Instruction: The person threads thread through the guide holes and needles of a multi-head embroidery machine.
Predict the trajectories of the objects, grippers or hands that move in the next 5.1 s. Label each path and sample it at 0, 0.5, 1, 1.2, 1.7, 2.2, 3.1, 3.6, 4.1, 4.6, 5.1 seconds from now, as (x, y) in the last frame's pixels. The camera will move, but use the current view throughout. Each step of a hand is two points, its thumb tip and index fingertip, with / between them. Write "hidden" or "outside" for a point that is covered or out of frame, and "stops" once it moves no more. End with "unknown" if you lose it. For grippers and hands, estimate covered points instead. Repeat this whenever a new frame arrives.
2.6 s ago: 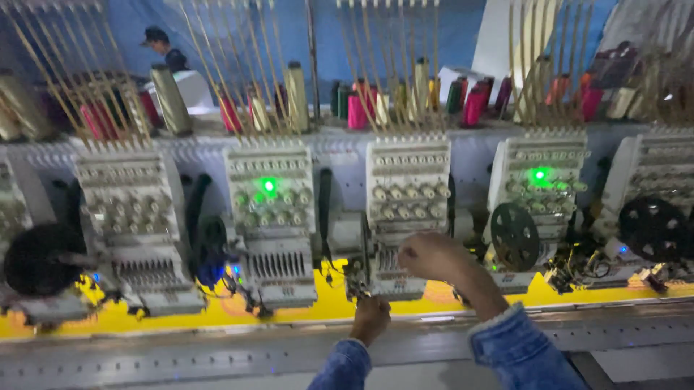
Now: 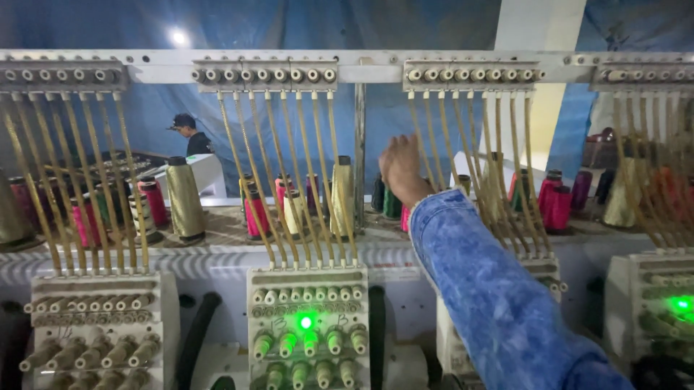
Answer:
right hand: (372, 160)/(382, 143) (387, 273)/(386, 254) outside outside outside outside outside outside outside outside outside

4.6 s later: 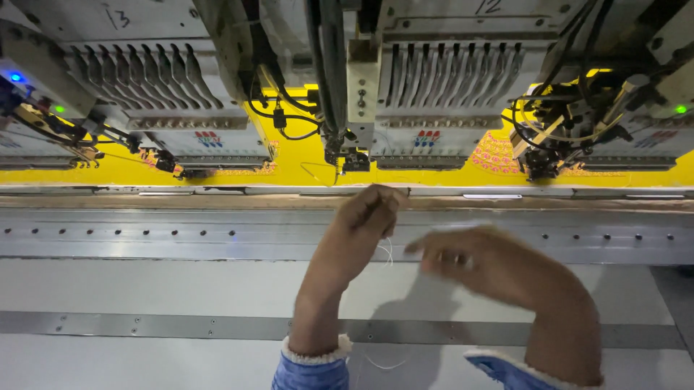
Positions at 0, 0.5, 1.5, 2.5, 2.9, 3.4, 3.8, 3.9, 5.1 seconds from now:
thin white thread: (387, 249) (381, 240) (396, 243) (406, 245) (406, 254) outside outside hidden hidden
left hand: (390, 205)/(409, 207) (390, 236)/(402, 236) (391, 230)/(400, 224) (403, 209)/(415, 205) (401, 251)/(395, 219) outside/(381, 385) outside outside outside
right hand: (425, 257)/(413, 265) (432, 200)/(417, 196) (420, 141)/(418, 133) (439, 183)/(419, 185) (448, 221)/(436, 210) (480, 339)/(465, 320) outside outside outside

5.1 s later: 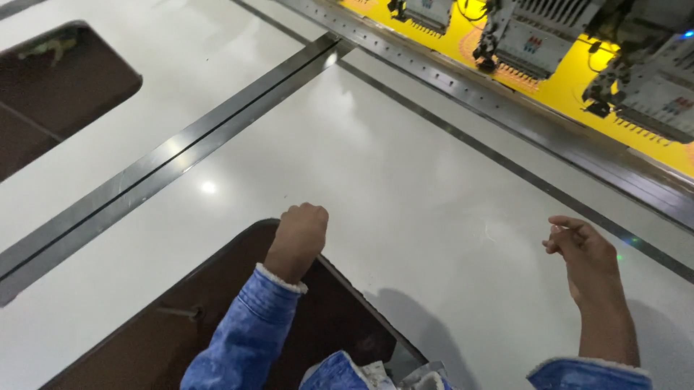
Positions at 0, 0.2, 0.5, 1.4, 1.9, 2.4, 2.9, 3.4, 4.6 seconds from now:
thin white thread: hidden hidden hidden hidden hidden (641, 134) (654, 122) (642, 132) (640, 141)
left hand: (311, 224)/(316, 234) (310, 218)/(314, 223) (387, 185)/(403, 184) (656, 181)/(652, 186) (642, 154)/(639, 155) (641, 122)/(637, 133) (647, 117)/(649, 126) (640, 127)/(645, 132) (633, 135)/(638, 143)
right hand: (554, 230)/(551, 223) (547, 230)/(546, 222) (552, 236)/(547, 227) (582, 275)/(571, 274) (603, 166)/(646, 133) (653, 131)/(648, 133) (666, 123)/(664, 119) (674, 114)/(674, 111) (658, 120)/(658, 120)

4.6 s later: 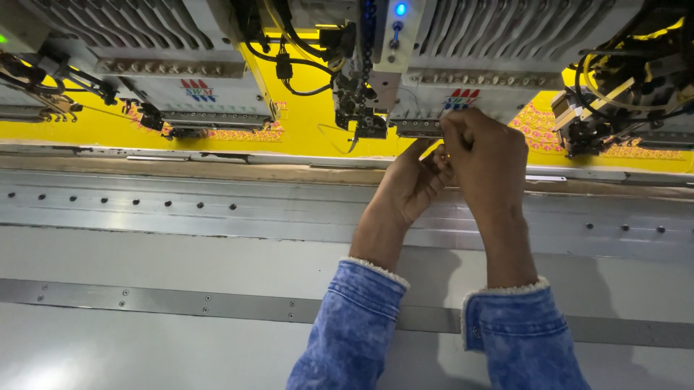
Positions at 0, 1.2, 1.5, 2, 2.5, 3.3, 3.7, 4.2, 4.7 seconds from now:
thin white thread: (442, 149) (440, 138) (440, 137) (436, 151) (422, 162) (417, 146) stops
left hand: (429, 133)/(442, 143) (428, 132)/(434, 135) (428, 132)/(431, 137) (420, 158)/(418, 155) (412, 151)/(412, 149) (403, 142)/(399, 143) (406, 146)/(403, 149) stops
right hand: (446, 123)/(447, 122) (446, 123)/(443, 121) (444, 124)/(442, 122) (465, 143)/(454, 132) (434, 162)/(425, 153) (436, 142)/(436, 139) stops

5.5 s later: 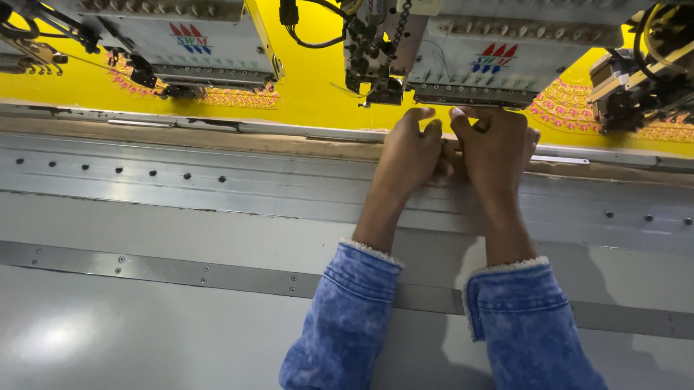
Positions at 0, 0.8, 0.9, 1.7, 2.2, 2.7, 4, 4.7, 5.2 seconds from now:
left hand: (439, 123)/(437, 111) (450, 124)/(444, 98) (447, 123)/(445, 99) (442, 123)/(438, 106) (443, 118)/(436, 109) (435, 106)/(448, 108) (438, 111)/(443, 117) (434, 103)/(450, 112) (432, 113)/(439, 128)
right hand: (456, 112)/(460, 105) (458, 107)/(459, 116) (459, 107)/(462, 115) (454, 110)/(461, 109) (459, 106)/(466, 107) (462, 110)/(463, 112) (460, 113)/(462, 120) (460, 110)/(461, 120) (462, 110)/(459, 110)

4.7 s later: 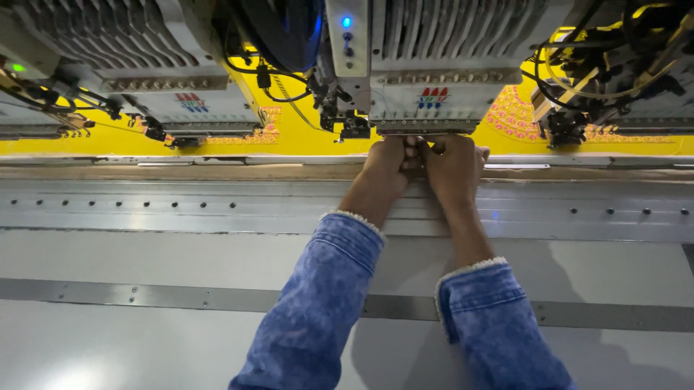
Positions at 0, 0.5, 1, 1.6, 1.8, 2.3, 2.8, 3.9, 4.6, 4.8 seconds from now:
thin white thread: hidden hidden (417, 158) (404, 183) (404, 186) (410, 198) (411, 198) (403, 208) (398, 212) (414, 201)
left hand: (403, 133)/(416, 140) (402, 142)/(410, 154) (395, 151)/(406, 165) (388, 189)/(398, 195) (402, 160)/(412, 174) (419, 235)/(429, 240) (395, 166)/(393, 164) (386, 164)/(387, 170) (377, 174)/(401, 172) (410, 220)/(430, 230)
right hand: (421, 138)/(424, 146) (422, 138)/(421, 138) (442, 162)/(430, 157) (422, 179)/(416, 180) (417, 207)/(406, 205) (418, 161)/(413, 166) (439, 208)/(430, 214) (426, 209)/(420, 211) (425, 208)/(417, 214) (422, 160)/(417, 171)

